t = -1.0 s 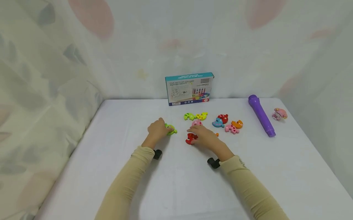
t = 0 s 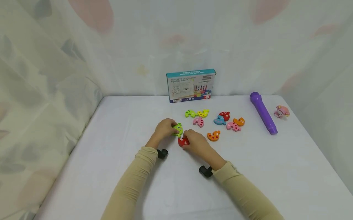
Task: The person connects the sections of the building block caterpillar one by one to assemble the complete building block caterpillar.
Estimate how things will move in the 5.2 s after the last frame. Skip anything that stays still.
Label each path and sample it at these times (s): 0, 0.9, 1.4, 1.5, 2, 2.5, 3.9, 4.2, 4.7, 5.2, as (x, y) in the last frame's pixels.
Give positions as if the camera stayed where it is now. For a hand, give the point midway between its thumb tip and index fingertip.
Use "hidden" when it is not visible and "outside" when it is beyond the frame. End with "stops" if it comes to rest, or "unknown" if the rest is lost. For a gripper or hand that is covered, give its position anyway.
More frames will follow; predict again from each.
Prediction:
orange dotted caterpillar block: (213, 136) (213, 136) (213, 136) (212, 135) (199, 138) (188, 142) stops
pink dotted caterpillar block: (199, 122) (199, 122) (199, 122) (199, 122) (199, 122) (199, 122) (198, 122) (196, 124) (192, 132) (193, 134)
right hand: (179, 143) (178, 141) (206, 133) (208, 134) (194, 139) (182, 143) (193, 123) (190, 125) (187, 133) (188, 134)

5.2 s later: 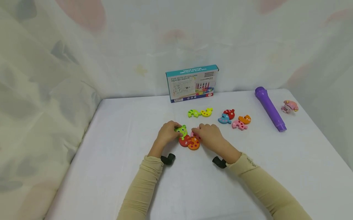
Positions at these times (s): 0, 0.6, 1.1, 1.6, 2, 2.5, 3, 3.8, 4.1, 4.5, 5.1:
lime green caterpillar block: (193, 113) (193, 113) (191, 115) (196, 121) (200, 126) stops
blue caterpillar block: (224, 119) (224, 119) (224, 119) (224, 119) (224, 119) (224, 119) (224, 119) (221, 120) (221, 122) (218, 128) (211, 131)
right hand: (192, 136) (192, 120) (188, 115) (192, 120) (196, 127) (194, 130) (202, 126) (219, 122) (218, 126) (215, 127) (205, 132)

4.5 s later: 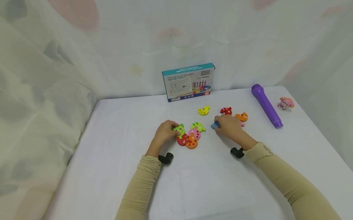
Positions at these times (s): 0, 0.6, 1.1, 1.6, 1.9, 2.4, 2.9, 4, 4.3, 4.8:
blue caterpillar block: (215, 126) (208, 130) stops
yellow caterpillar block: (204, 111) (204, 111) (204, 111) (204, 111) (203, 111) (206, 113) (217, 125) (214, 132) stops
right hand: (212, 126) (203, 130) (201, 131) (202, 115) (201, 112) (203, 114) (211, 125) (212, 132) (228, 124) (229, 112)

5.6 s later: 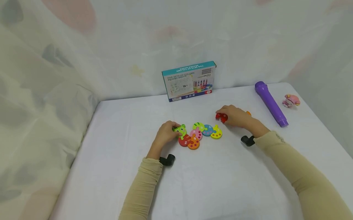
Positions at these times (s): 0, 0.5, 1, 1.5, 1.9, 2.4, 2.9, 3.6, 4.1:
red dotted caterpillar block: (222, 117) (219, 124) stops
pink dotted caterpillar block: (239, 123) (239, 123) (239, 123) (239, 123) (239, 123) (232, 121) (221, 118) stops
right hand: (217, 119) (214, 125) (213, 127) (224, 122) (235, 124) (226, 120) (216, 119) (216, 119) (239, 116)

